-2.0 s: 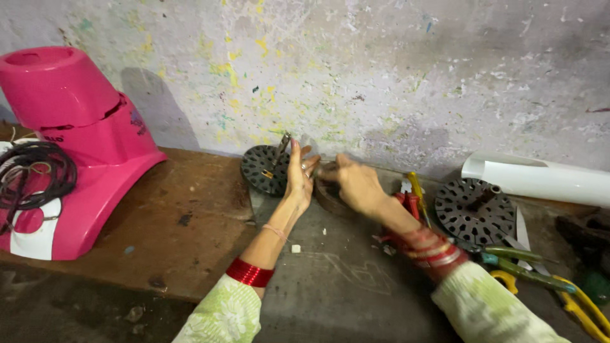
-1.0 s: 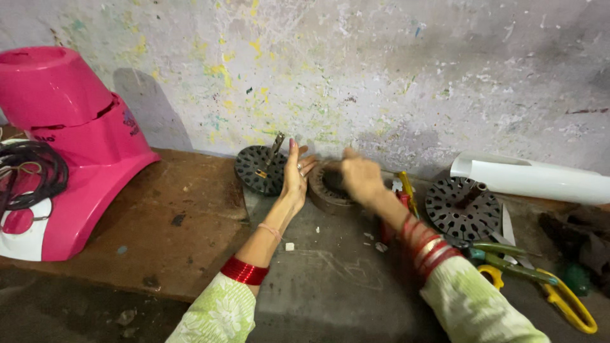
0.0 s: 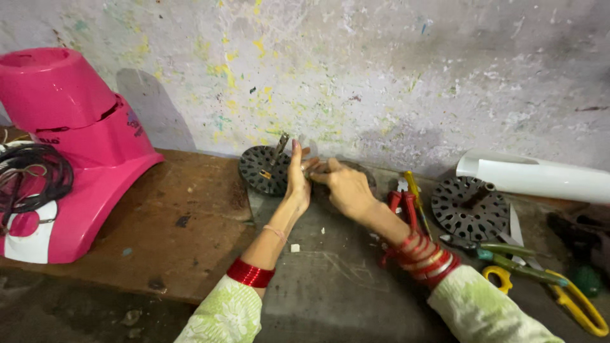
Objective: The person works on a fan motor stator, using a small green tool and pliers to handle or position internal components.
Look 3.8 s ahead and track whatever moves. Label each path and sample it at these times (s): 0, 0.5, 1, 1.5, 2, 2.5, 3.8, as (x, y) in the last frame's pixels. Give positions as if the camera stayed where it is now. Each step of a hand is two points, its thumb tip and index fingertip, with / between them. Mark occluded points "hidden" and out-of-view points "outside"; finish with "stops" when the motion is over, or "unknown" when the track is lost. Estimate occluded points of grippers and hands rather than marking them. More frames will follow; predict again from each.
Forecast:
folded green sandpaper: (318, 171) (332, 164) (337, 159) (335, 164) (324, 167) (379, 153) (369, 178)
left hand: (293, 144)/(309, 148) (290, 146)/(309, 149) (290, 146)/(309, 149) (292, 145)/(309, 149) (294, 144)/(310, 148) (334, 175)/(324, 153) (337, 187)/(334, 163)
right hand: (337, 182)/(313, 170) (347, 178)/(324, 168) (347, 175)/(328, 164) (345, 181)/(327, 169) (344, 182)/(322, 168) (385, 150)/(384, 148) (365, 179)/(382, 178)

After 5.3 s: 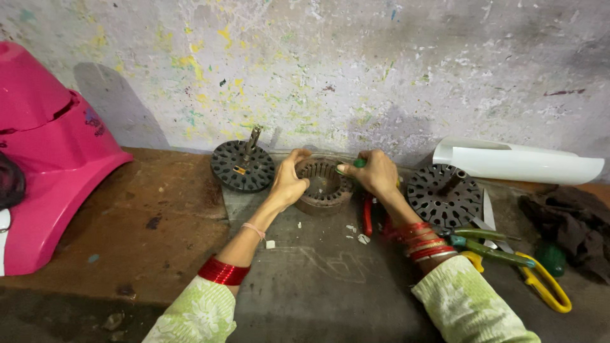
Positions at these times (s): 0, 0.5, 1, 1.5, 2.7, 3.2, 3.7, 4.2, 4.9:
folded green sandpaper: (356, 164) (360, 178) (359, 162) (359, 171) (360, 184) (359, 171) (357, 172) (355, 183) (361, 167)
left hand: (305, 184)/(311, 154) (304, 179)/(307, 152) (316, 135)/(318, 133) (324, 171)/(322, 159) (340, 217)/(326, 200) (315, 184)/(294, 153) (313, 187)/(296, 163) stops
right hand: (342, 173)/(362, 173) (342, 180)/(355, 176) (346, 166)/(364, 166) (346, 175)/(364, 174) (345, 193)/(367, 188) (343, 184)/(361, 175) (345, 181)/(355, 176) (345, 191)/(364, 184) (349, 177)/(365, 177)

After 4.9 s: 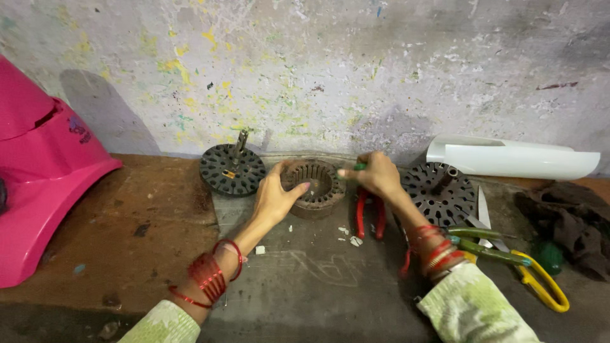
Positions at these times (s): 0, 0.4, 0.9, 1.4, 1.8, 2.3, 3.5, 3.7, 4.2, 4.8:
folded green sandpaper: (356, 168) (356, 173) (353, 177) (358, 174) (354, 183) (353, 190) (352, 194) (352, 190) (355, 179) (355, 173)
left hand: (307, 185)/(289, 161) (297, 187)/(291, 162) (301, 191)/(302, 158) stops
right hand: (344, 178)/(360, 178) (350, 174)/(357, 177) (341, 190)/(347, 180) (346, 182)/(361, 177) (348, 190)/(367, 189) (342, 197)/(359, 192) (346, 201)/(361, 196) (346, 203)/(358, 199) (347, 187)/(361, 183) (346, 181)/(363, 181)

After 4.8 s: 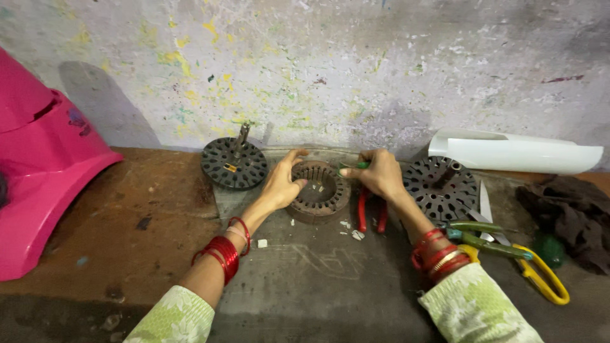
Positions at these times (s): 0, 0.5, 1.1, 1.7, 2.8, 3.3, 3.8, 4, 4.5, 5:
folded green sandpaper: (356, 167) (352, 183) (348, 189) (343, 193) (347, 182) (342, 191) (355, 157) (349, 165) (350, 160) (352, 170)
left hand: (305, 183)/(307, 152) (305, 182)/(306, 152) (306, 181)/(306, 151) (306, 182)/(305, 151) (305, 182)/(304, 151) (307, 180)/(306, 150) (318, 178)/(309, 155) (305, 173)/(286, 159) (305, 188)/(288, 178) (301, 166)/(310, 148)
right hand: (347, 174)/(364, 174) (340, 190)/(362, 185) (342, 197)/(359, 192) (336, 205)/(355, 196) (342, 192)/(362, 185) (340, 202)/(361, 194) (350, 159)/(363, 169) (345, 165)/(357, 166) (345, 159)/(358, 158) (351, 170)/(357, 170)

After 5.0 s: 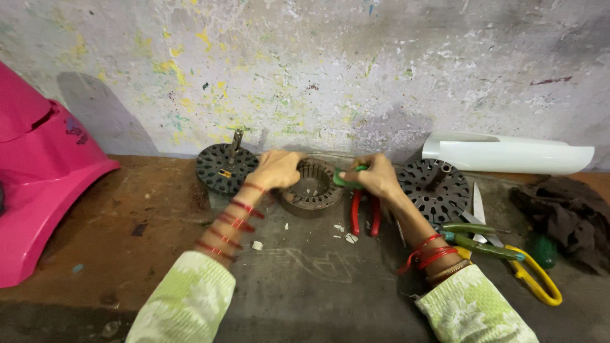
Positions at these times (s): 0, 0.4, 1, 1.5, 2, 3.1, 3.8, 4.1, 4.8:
folded green sandpaper: (345, 176) (348, 183) (352, 176) (348, 173) (341, 185) (345, 186) (336, 193) (332, 200) (340, 190)
left hand: (294, 172)/(304, 155) (297, 175)/(293, 158) stops
right hand: (344, 176)/(350, 176) (337, 188)/(356, 186) (338, 184)/(353, 185) (336, 180)/(353, 177) (329, 189)/(341, 181) (331, 194)/(346, 190) (325, 201)/(341, 196) (323, 204)/(339, 200) (332, 195)/(350, 191)

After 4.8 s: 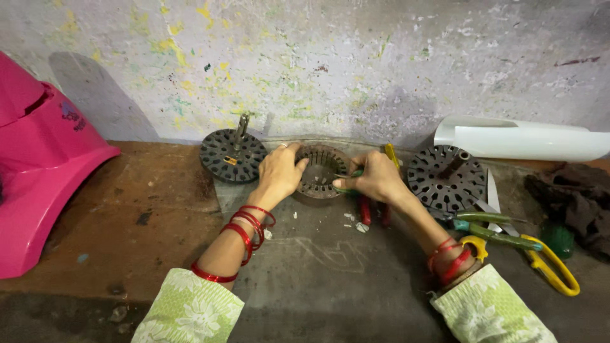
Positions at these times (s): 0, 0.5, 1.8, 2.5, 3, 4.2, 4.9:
folded green sandpaper: (350, 177) (360, 167) (360, 169) (365, 156) (364, 157) (354, 159) (356, 172)
left hand: (306, 160)/(299, 144) (306, 162)/(300, 146) (306, 163)/(299, 146) (352, 198)/(332, 180) (320, 211)/(325, 185) (304, 174)/(302, 135) (297, 175)/(301, 135)
right hand: (341, 183)/(360, 179) (344, 178)/(358, 172) (347, 175)/(367, 175) (358, 153)/(376, 164) (357, 155)/(371, 164) (338, 161)/(356, 165) (338, 175)/(361, 178)

